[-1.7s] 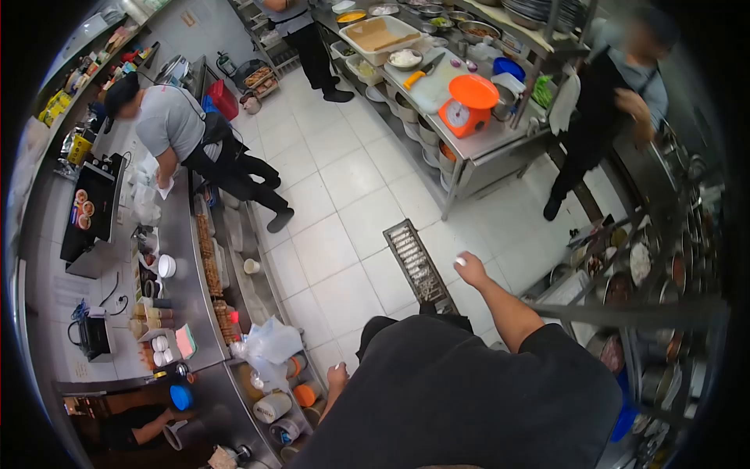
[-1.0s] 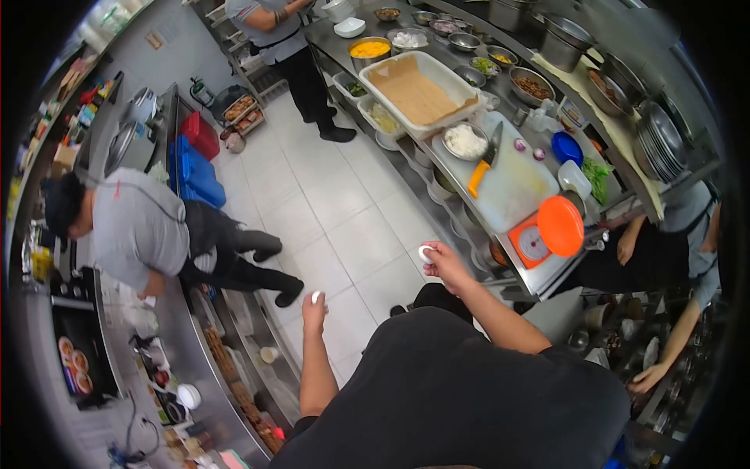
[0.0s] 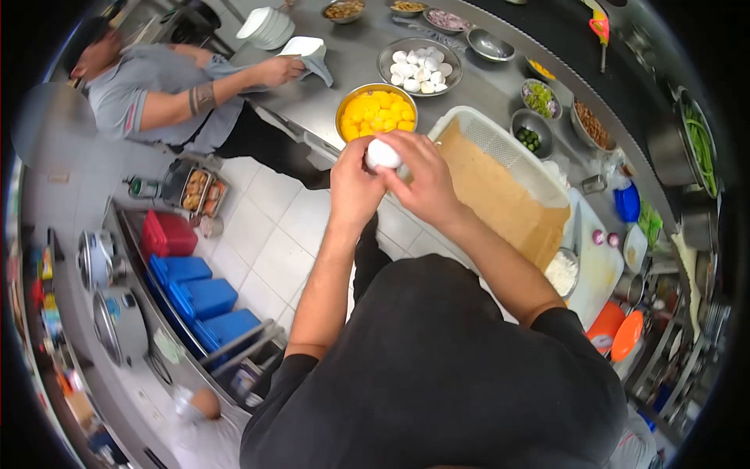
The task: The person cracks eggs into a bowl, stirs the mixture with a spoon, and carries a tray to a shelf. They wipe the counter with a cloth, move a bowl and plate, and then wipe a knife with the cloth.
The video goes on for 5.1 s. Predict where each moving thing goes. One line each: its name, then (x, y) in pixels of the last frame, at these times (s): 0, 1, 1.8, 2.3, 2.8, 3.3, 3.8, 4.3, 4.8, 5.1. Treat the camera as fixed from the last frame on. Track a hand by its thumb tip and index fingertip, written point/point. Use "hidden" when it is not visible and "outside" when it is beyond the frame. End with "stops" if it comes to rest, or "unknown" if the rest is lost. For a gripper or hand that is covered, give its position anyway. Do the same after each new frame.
white egg: (383, 154) (383, 94) (376, 105) (371, 103) (387, 51) hidden hidden hidden hidden hidden
white egg: (371, 162) (360, 92) (356, 108) (353, 107) (367, 56) (383, 88) (595, 69) (555, 133) (562, 125) (554, 119)
left hand: (390, 162)/(375, 141) (372, 101)/(382, 82) (371, 109)/(372, 101) (366, 107)/(369, 98) (380, 59)/(383, 42) (396, 102)/(401, 66) (398, 99)/(411, 75) (380, 108)/(390, 87) (385, 124)/(397, 103) (384, 128)/(396, 106)
right hand: (386, 167)/(389, 134) (390, 90)/(385, 92) (375, 111)/(380, 100) (381, 115)/(375, 95) (398, 64)/(391, 41) (379, 103)/(382, 80) (569, 59)/(616, 63) (568, 141)/(555, 127) (574, 134)/(561, 115) (568, 126)/(554, 108)

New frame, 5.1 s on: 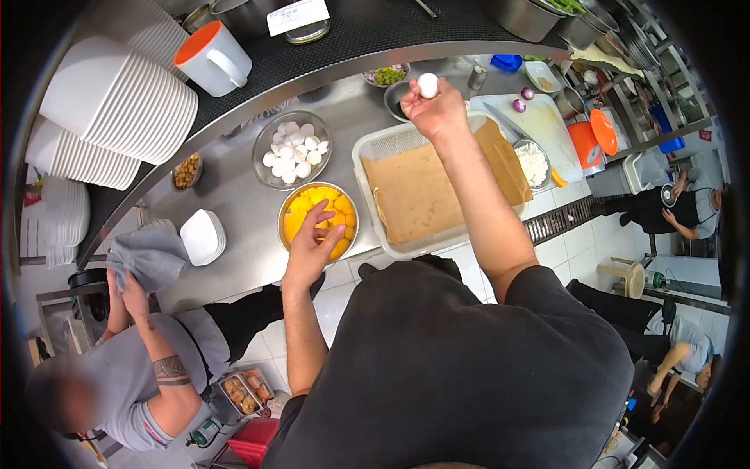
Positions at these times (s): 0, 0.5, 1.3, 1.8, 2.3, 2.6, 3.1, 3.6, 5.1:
white egg: (428, 86) (426, 71) (316, 209) (303, 221) (309, 217) (310, 218) (290, 161) hidden hidden
left hand: (343, 230)/(328, 204) (345, 232)/(330, 206) (322, 224)/(304, 195) (312, 229)/(300, 208) (311, 226)/(304, 213) (310, 232)/(304, 218) (287, 174)/(270, 153) (299, 214)/(279, 192) (303, 281)/(281, 269)
right hand: (441, 79)/(420, 78) (440, 67)/(419, 64) (308, 192)/(313, 206) (305, 219)/(304, 214) (311, 225)/(305, 210) (319, 222)/(306, 208) (303, 162)/(292, 140) (442, 157)/(445, 144) (316, 130)/(315, 132)

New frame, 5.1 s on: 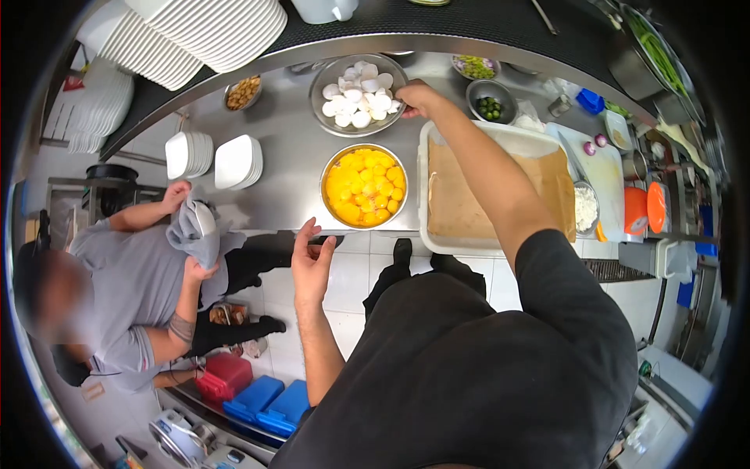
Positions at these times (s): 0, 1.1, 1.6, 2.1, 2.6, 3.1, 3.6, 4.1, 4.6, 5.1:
perforated steel bowl: (359, 95) (632, 314) (652, 324) (671, 332) (689, 313) (694, 296) (703, 279) (691, 260) stops
plain steel mixing bowl: hidden hidden (657, 290) (676, 302) (691, 285) (688, 268) (689, 268) stops
left hand: (331, 239)/(312, 219) (637, 281)/(629, 283) (658, 296)/(650, 300) (677, 305)/(668, 309) (688, 292)/(684, 291) (688, 270)/(684, 268) (690, 270)/(688, 265) (694, 285)/(691, 279) stops
right hand: (392, 95)/(390, 97) (621, 341)/(629, 324) (641, 348)/(646, 337) (663, 352)/(665, 348) (684, 327)/(685, 321) (694, 309)/(691, 303) (700, 288)/(701, 285) (688, 266)/(693, 257) (692, 266)/(697, 257) (694, 271)/(693, 269)

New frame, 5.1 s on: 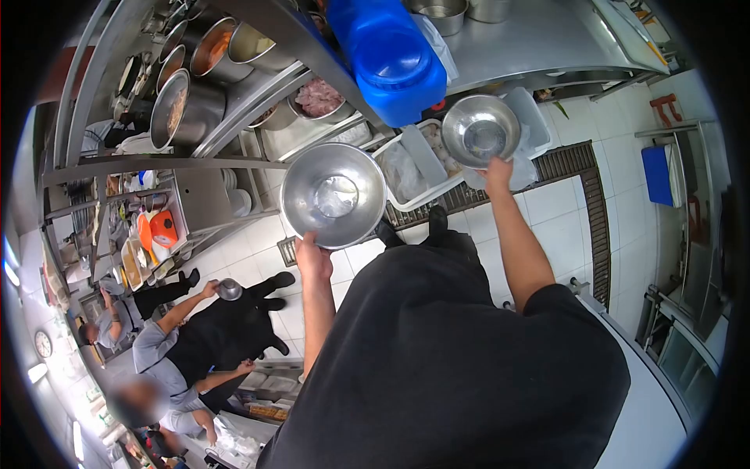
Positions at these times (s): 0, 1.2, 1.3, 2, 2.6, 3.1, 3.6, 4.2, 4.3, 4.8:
perforated steel bowl: (480, 131) (250, 232) (234, 235) (206, 295) (199, 326) (177, 329) (141, 320) (126, 312) (122, 310) (110, 280)
plain steel mixing bowl: (333, 196) (236, 237) hidden hidden hidden hidden hidden hidden hidden hidden
metal fork: hidden hidden hidden hidden hidden (116, 238) (117, 288) (117, 278) (116, 275) (116, 270)
left hand: (314, 231)/(311, 220) (239, 247)/(253, 240) (224, 251)/(238, 244) (223, 309)/(226, 306) (213, 335)/(219, 336) (189, 339)/(193, 338) (152, 329)/(154, 326) (136, 323)/(138, 321) (131, 321)/(133, 319) (116, 288)/(117, 284)
right hand: (492, 154)/(502, 148) (268, 221)/(271, 202) (252, 219)/(254, 208) (171, 260)/(172, 255) (116, 236)/(109, 233) (114, 236)/(114, 233) (118, 286)/(118, 284) (119, 276)/(119, 277) stops

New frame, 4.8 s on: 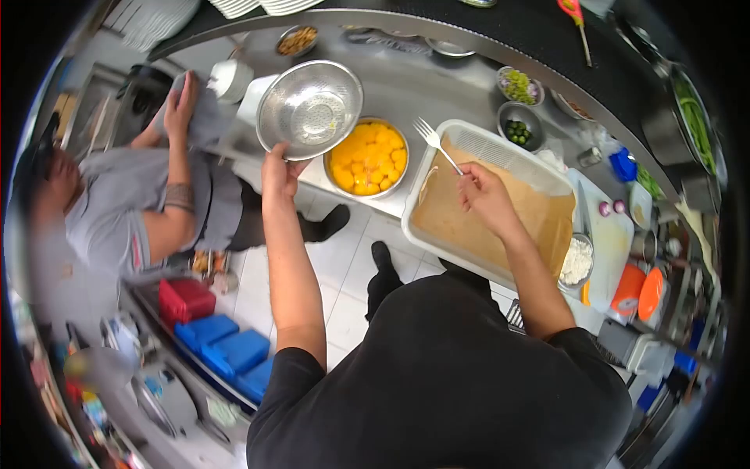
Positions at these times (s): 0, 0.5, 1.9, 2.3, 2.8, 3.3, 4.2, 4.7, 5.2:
perforated steel bowl: (309, 110) (326, 106) stops
steel bowl of egg yolks: (367, 158) (367, 158) (377, 143) stops
metal fork: (441, 148) (381, 142) (391, 151) (394, 147) (390, 140) (394, 148) (401, 143) (402, 148) (407, 142)
left hand: (287, 142)/(291, 135) (308, 124)/(314, 125) (342, 146)/(348, 136) stops
right hand: (461, 180)/(452, 174) (404, 160)/(402, 154) (402, 162)/(403, 163) (407, 159)/(407, 156) (403, 154)/(403, 151) (402, 161)/(401, 159) (410, 157)/(409, 153) (413, 163)/(412, 159) (418, 161)/(418, 156)

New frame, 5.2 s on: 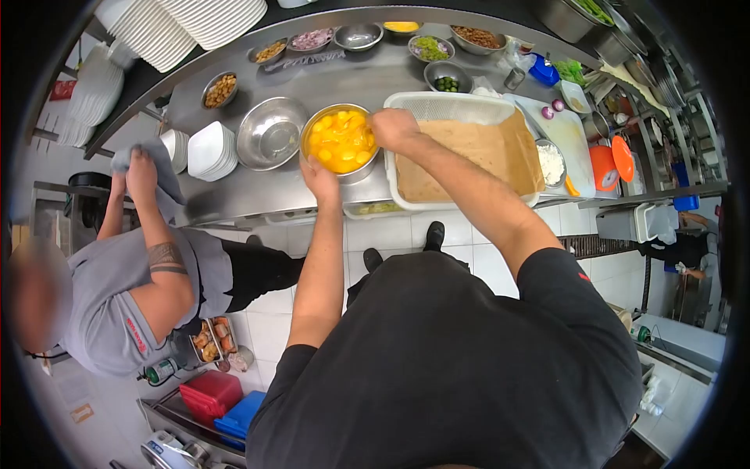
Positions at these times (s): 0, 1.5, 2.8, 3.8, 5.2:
metal fork: (364, 125) (355, 140) (352, 127) (357, 129) (359, 124)
right hand: (382, 137)/(379, 134) (365, 142)/(363, 143) (374, 142)/(368, 140) (367, 134)/(362, 133) (376, 139)/(373, 136)

